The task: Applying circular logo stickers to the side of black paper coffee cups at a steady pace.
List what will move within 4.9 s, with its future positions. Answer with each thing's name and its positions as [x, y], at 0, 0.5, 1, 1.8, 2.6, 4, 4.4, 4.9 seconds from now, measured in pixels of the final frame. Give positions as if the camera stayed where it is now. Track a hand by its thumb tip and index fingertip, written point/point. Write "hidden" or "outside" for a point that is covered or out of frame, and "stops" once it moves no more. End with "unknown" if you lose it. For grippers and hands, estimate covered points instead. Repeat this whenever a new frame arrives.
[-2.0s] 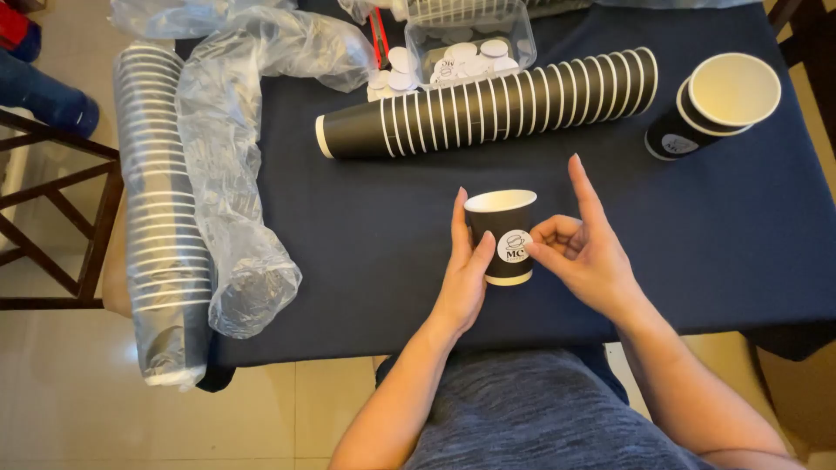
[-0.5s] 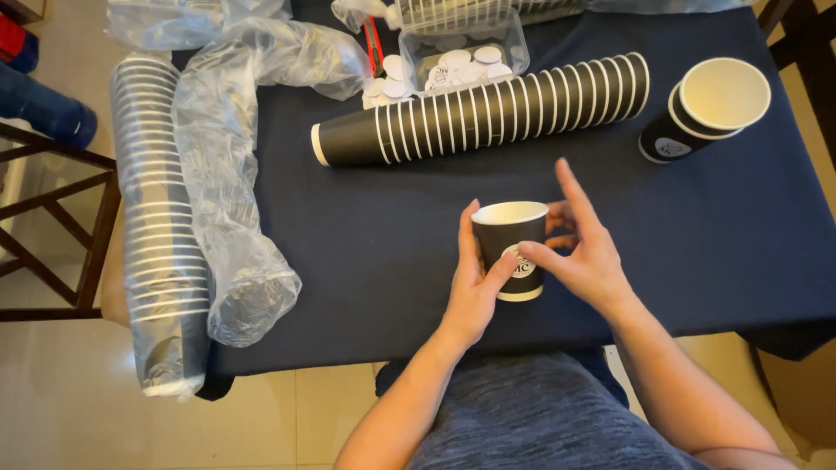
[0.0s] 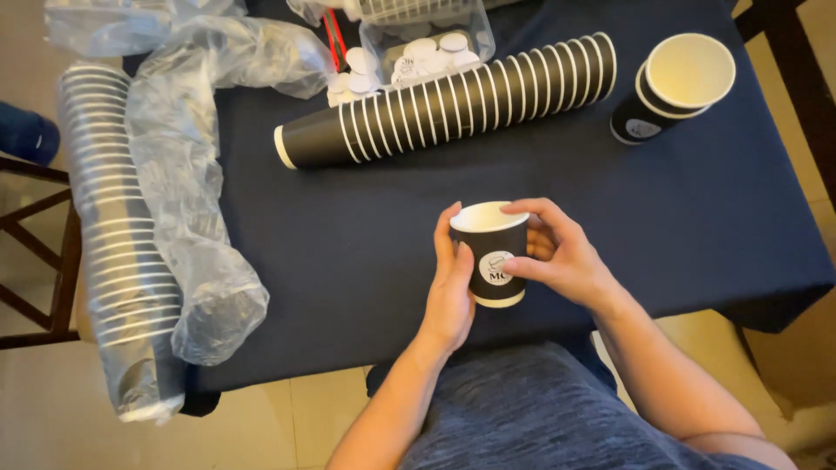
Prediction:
black paper coffee cup: [494, 252] [497, 252] [492, 254] [485, 254] [488, 257] [747, 24] [694, 65] [693, 71]
round white logo sticker: [496, 268] [505, 269] [499, 271] [493, 274] [487, 264] [716, 69] hidden hidden
left hand: [466, 246]/[458, 206] [472, 247]/[463, 208] [463, 247]/[459, 209] [485, 261]/[448, 210] [468, 244]/[453, 201] [445, 256]/[451, 232] [448, 256]/[456, 236] [328, 215]/[325, 155]
right hand: [495, 268]/[503, 204] [482, 279]/[503, 209] [496, 294]/[495, 203] [497, 256]/[481, 212] [489, 290]/[490, 198] [739, 44]/outside [677, 87]/outside [440, 161]/[437, 84]

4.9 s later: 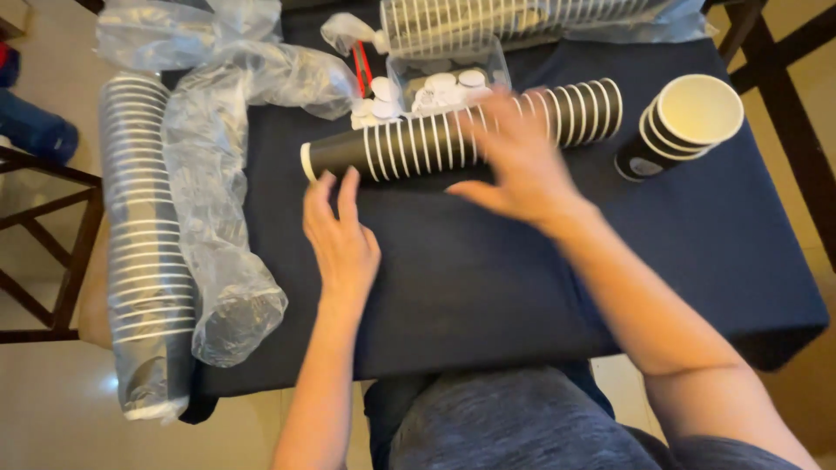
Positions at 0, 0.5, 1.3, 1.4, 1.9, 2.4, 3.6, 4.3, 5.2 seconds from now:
black paper coffee cup: [337, 157] [345, 156] [287, 179] [260, 168] [432, 232] [449, 238] [475, 225] stops
round white logo sticker: hidden hidden hidden hidden hidden hidden [534, 203] [530, 254] [494, 299]
left hand: [345, 230]/[349, 174] [373, 219]/[344, 124] [287, 216]/[269, 163] [279, 207]/[236, 151] [451, 261]/[426, 219] [466, 275]/[446, 224] [471, 262]/[464, 196] [435, 278]/[421, 252] [500, 301]/[494, 276]
right hand: [455, 186]/[458, 117] [397, 191]/[376, 125] [396, 200]/[373, 141] [396, 199]/[374, 140] [439, 78]/[438, 72] [438, 107]/[439, 86] [540, 204]/[547, 198] [538, 253]/[544, 253] [512, 305]/[519, 277]

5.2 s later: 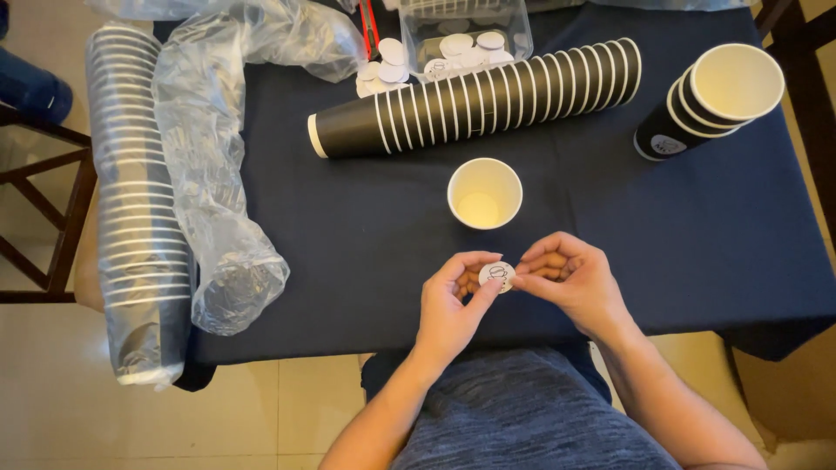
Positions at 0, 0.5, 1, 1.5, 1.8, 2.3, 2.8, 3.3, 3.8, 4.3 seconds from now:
left hand: [502, 279]/[498, 253] [508, 280]/[502, 252] [514, 293]/[509, 268] [518, 294]/[512, 268] [518, 293]/[512, 269] [515, 290]/[510, 266] stops
right hand: [514, 283]/[523, 255] [523, 285]/[532, 243] [521, 299]/[527, 257] [522, 299]/[528, 257] [520, 300]/[526, 258] [519, 298]/[523, 253] [520, 297]/[523, 244] [519, 297]/[521, 237] [519, 294]/[521, 235] [521, 296]/[520, 221]

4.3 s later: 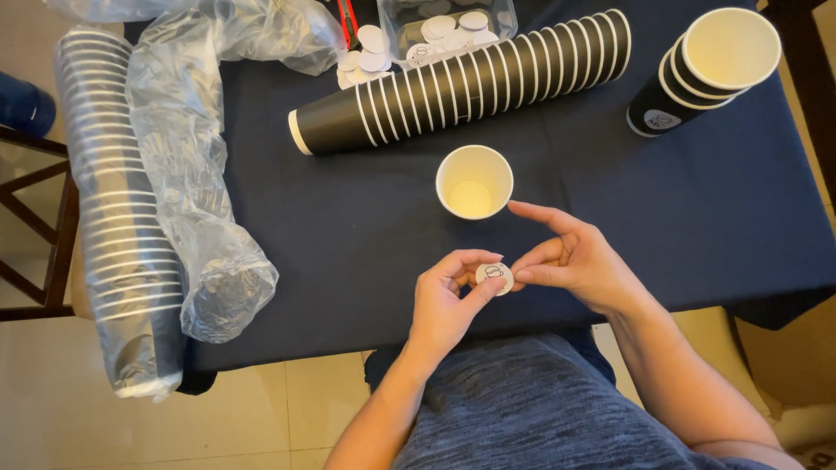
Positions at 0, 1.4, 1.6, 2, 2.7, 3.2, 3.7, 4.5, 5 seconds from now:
round white logo sticker: [494, 278] [494, 281] [495, 276] [489, 267] [493, 268] [459, 262] [471, 255] [473, 255] [486, 266]
round white sticker backing paper: hidden hidden hidden hidden [495, 273] [475, 245] [368, 46] stops
left hand: [506, 279]/[500, 254] [507, 284]/[503, 258] [506, 279]/[492, 247] [516, 278]/[492, 265] [503, 279]/[492, 268] [453, 261]/[448, 272] [462, 270]/[468, 273] [480, 268]/[497, 298] [498, 283]/[509, 311]
right hand: [517, 285]/[512, 208] [516, 285]/[510, 218] [516, 283]/[517, 216] [504, 281]/[514, 209] [505, 281]/[509, 212] [500, 243]/[486, 191] [389, 37]/[366, 32] [516, 265]/[517, 263] [499, 277]/[503, 270]

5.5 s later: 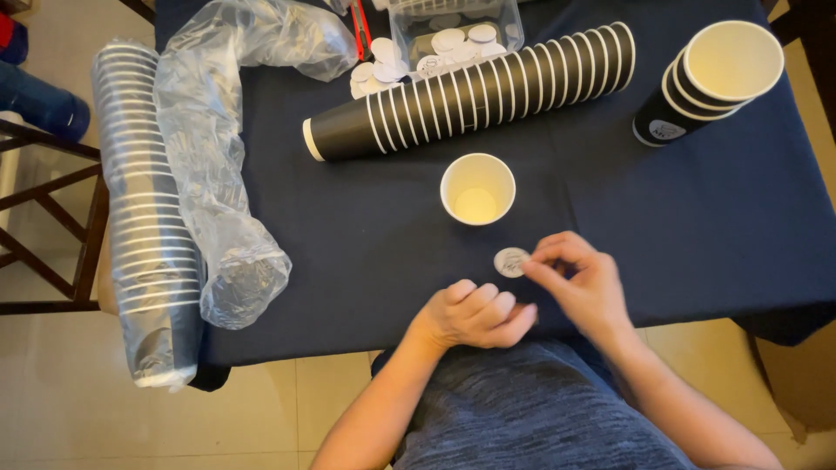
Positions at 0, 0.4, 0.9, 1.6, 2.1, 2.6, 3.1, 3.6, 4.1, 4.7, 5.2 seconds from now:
black paper coffee cup: [477, 192] [476, 198] [479, 218] [490, 237] [494, 243] [490, 239] [493, 240] [494, 242] [488, 234] [479, 231] [461, 218]
round white logo sticker: [512, 262] [559, 232] [540, 221] [504, 255] [513, 259] [507, 255] [506, 250] [507, 252] [505, 251] [502, 250] [494, 242]
left hand: [525, 302]/[527, 310] [483, 253]/[442, 151] [489, 233]/[475, 188] [478, 228]/[444, 184] [478, 229]/[464, 191] [474, 227]/[444, 183] [477, 232]/[455, 186] [492, 241]/[462, 190] [484, 237]/[456, 195] [481, 238]/[451, 194] [474, 237]/[434, 199]
right hand: [526, 265]/[531, 267] [571, 234]/[578, 239] [557, 226]/[562, 228] [519, 245]/[518, 248] [524, 253]/[528, 243] [522, 255]/[542, 211] [520, 251]/[542, 207] [519, 252]/[540, 207] [521, 255]/[546, 201] [521, 254]/[560, 183] [507, 241]/[518, 202]

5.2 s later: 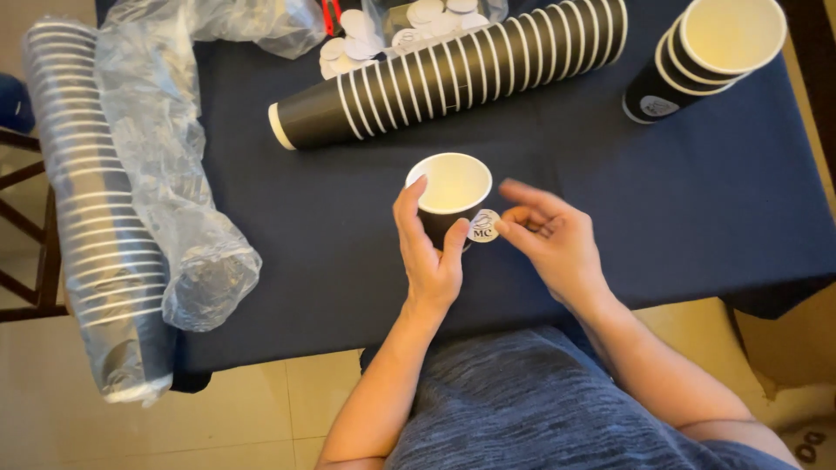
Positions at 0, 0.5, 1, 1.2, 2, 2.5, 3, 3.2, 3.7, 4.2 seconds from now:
black paper coffee cup: [449, 201] [453, 203] [445, 202] [443, 202] [441, 201] [438, 198] [480, 224] [501, 240] [513, 247] [517, 259]
round white logo sticker: [483, 226] [484, 225] [479, 223] [478, 223] [476, 224] [478, 227] [567, 168] [611, 131] [644, 215] [679, 199]
left hand: [463, 222]/[420, 182] [466, 224]/[427, 183] [459, 220]/[420, 182] [458, 218]/[419, 180] [453, 212]/[415, 176] [447, 209]/[404, 171] [471, 242]/[435, 162] [494, 297]/[443, 167] [514, 270]/[506, 222] [509, 290]/[506, 231]
right hand: [497, 224]/[507, 183] [497, 221]/[503, 217] [495, 220]/[495, 218] [496, 219]/[496, 217] [495, 222]/[494, 217] [493, 221]/[494, 218] [570, 238]/[588, 178] [557, 280]/[621, 155] [522, 311]/[636, 225] [551, 324]/[666, 216]

